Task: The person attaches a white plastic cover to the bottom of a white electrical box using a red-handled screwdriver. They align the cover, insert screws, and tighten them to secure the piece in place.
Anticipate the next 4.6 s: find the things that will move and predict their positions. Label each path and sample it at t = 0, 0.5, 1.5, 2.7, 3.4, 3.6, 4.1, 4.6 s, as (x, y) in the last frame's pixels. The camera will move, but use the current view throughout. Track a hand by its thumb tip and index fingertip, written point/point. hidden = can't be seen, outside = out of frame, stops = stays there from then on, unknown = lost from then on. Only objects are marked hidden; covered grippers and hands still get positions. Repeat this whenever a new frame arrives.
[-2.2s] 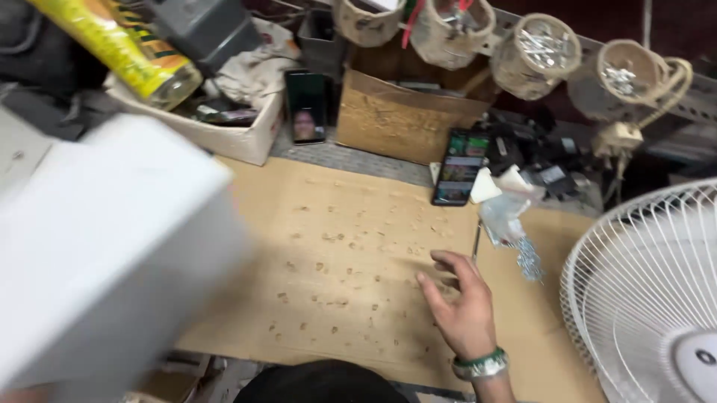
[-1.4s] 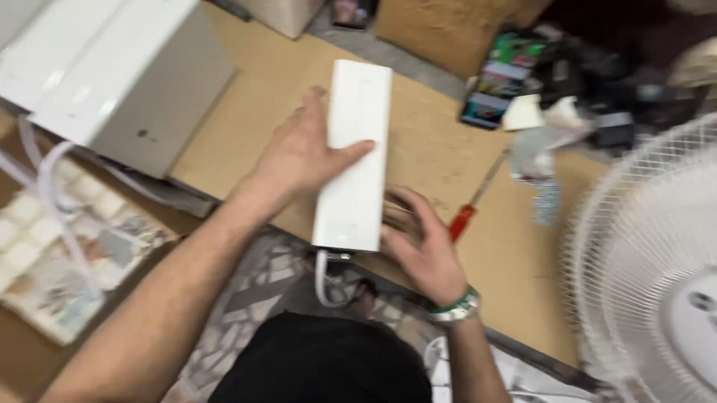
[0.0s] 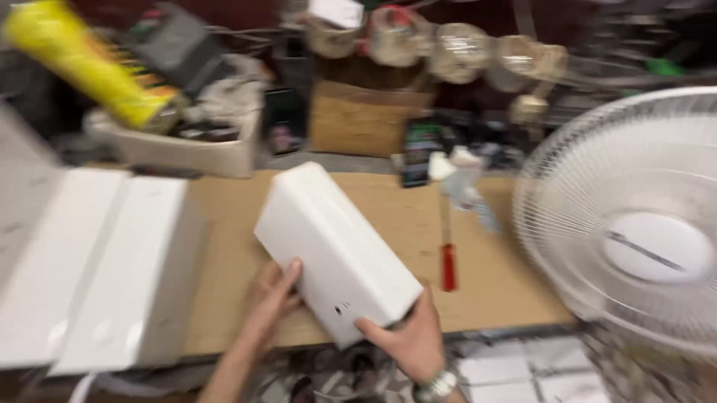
white electrical box with cable: (336, 253) (362, 237) (375, 220) (378, 226) (381, 221) (381, 218) (379, 237) (374, 262)
white plastic cover: (440, 167) (440, 167) (448, 208) (434, 226) (436, 208) (436, 208) (427, 227) (509, 328)
left hand: (297, 265)/(291, 251) (407, 240)/(394, 218) (404, 226)/(392, 225) (405, 227)/(389, 214) (399, 223)/(389, 210) (400, 223)/(390, 211) (410, 235)/(393, 219) (409, 264)/(392, 235)
right hand: (360, 318)/(393, 278) (386, 311)/(403, 267) (445, 228)/(448, 228) (430, 254)/(431, 223) (425, 165)/(438, 154) (437, 165)/(454, 151) (419, 256)/(419, 233) (481, 325)/(509, 300)

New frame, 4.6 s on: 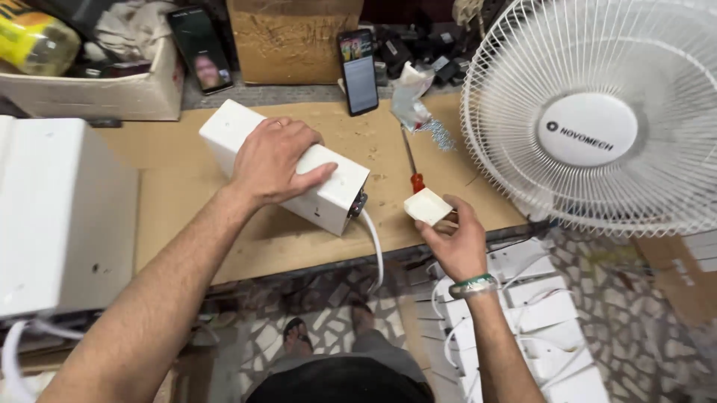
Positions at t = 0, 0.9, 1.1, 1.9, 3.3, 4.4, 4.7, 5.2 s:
white electrical box with cable: (286, 168) (276, 214) (276, 214) (276, 214) (282, 153) (261, 142) (261, 146) (266, 161)
white plastic cover: (427, 207) (414, 332) (450, 326) (374, 206) (406, 180) (379, 133) (379, 132) (383, 168)
left hand: (331, 170)/(312, 144) (375, 295)/(354, 264) (405, 290)/(375, 246) (299, 244)/(282, 200) (365, 231)/(375, 166) (351, 226)/(371, 174) (358, 228)/(371, 174) (349, 189)/(377, 196)
right hand: (419, 225)/(445, 197) (396, 315)/(404, 269) (403, 313)/(409, 262) (339, 230)/(358, 187) (371, 233)/(369, 184) (422, 142)/(424, 138) (421, 147)/(424, 140) (424, 158)/(424, 153)

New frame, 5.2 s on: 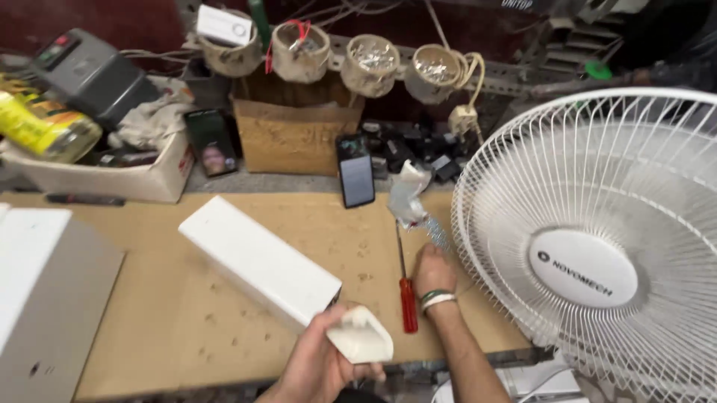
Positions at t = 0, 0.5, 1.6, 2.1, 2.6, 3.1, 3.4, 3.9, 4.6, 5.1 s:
white plastic cover: (361, 335) (376, 392) (395, 381) outside (356, 394) (357, 395) outside outside outside outside
red-handled screwdriver: (404, 279) (404, 279) (404, 279) (399, 274) (444, 346) (459, 398) (460, 397) outside outside (430, 396)
small silver screw: hidden hidden (398, 338) (386, 343) (373, 349) (361, 354) (359, 360) (356, 369) (359, 390) (355, 325)
left hand: (339, 312)/(368, 318) (355, 373)/(390, 372) (392, 344)/(396, 336) (354, 368)/(358, 361) (341, 351)/(351, 358) (352, 352)/(359, 354) (350, 360)/(359, 362) (350, 366)/(358, 370) outside/(339, 387) outside
right hand: (426, 260)/(426, 254) (416, 261)/(416, 253) (403, 341)/(396, 348) (386, 315)/(394, 302) (455, 366)/(448, 346) outside/(469, 391) outside/(470, 395) outside outside outside

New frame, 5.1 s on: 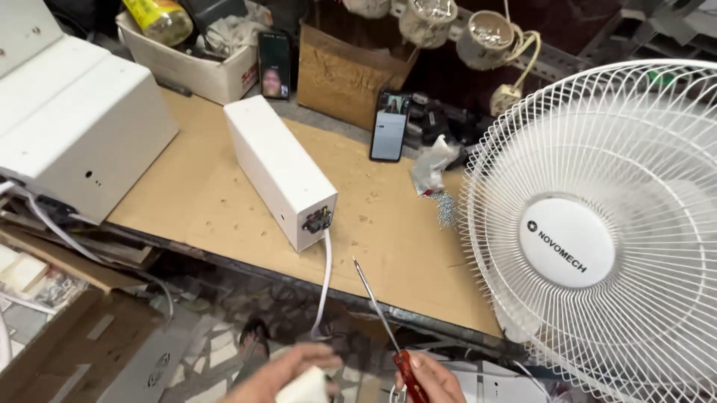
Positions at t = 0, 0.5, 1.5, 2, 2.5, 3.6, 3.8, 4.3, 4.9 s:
white plastic cover: (305, 387) (335, 356) hidden hidden (286, 273) (360, 248) (358, 247) (358, 249) (364, 266)
red-handled screwdriver: (399, 351) (417, 341) hidden hidden (264, 239) (460, 353) (455, 353) (457, 359) (439, 368)
small silver screw: (354, 260) (380, 254) hidden hidden (230, 176) (390, 246) (379, 247) (375, 257) (381, 272)
left hand: outside/(336, 354) (332, 368)/(341, 348) unknown
right hand: (416, 359)/(400, 357) (424, 356)/(417, 348) (416, 116)/(424, 110) (415, 113)/(417, 106) (434, 151)/(437, 141) (486, 389)/(479, 369) (480, 390)/(477, 373) (484, 397)/(481, 377) (445, 399)/(450, 372)

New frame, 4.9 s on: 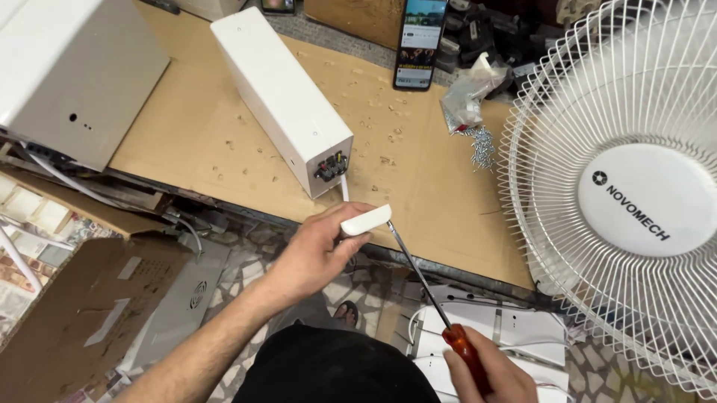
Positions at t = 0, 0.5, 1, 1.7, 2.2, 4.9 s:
white plastic cover: (366, 221) (367, 220) (336, 178) (332, 160) (334, 158) (354, 135)
red-handled screwdriver: (448, 326) (436, 318) (408, 266) (411, 238) (413, 238) hidden
left hand: (368, 241)/(374, 220) (364, 222)/(371, 214) (343, 182)/(346, 180) (338, 164)/(339, 174) (334, 165)/(339, 177) unknown
right hand: (452, 354)/(460, 328) (436, 343)/(449, 317) (411, 289)/(421, 279) (412, 258)/(421, 245) (414, 259)/(433, 243) unknown

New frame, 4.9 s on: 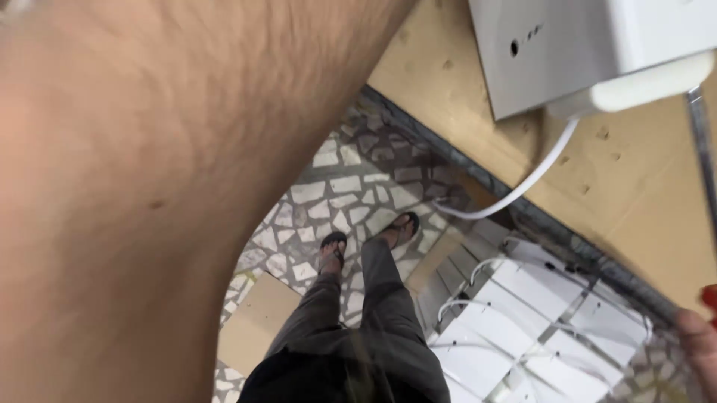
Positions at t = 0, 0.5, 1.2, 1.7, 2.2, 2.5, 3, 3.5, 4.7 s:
white plastic cover: (644, 87) (644, 87) (644, 87) (644, 87) (644, 87) (644, 87) (644, 87) (586, 65) (530, 98)
red-handled screwdriver: hidden hidden (618, 248) (594, 248) (586, 249) (588, 246) (596, 233) (575, 245) (567, 262)

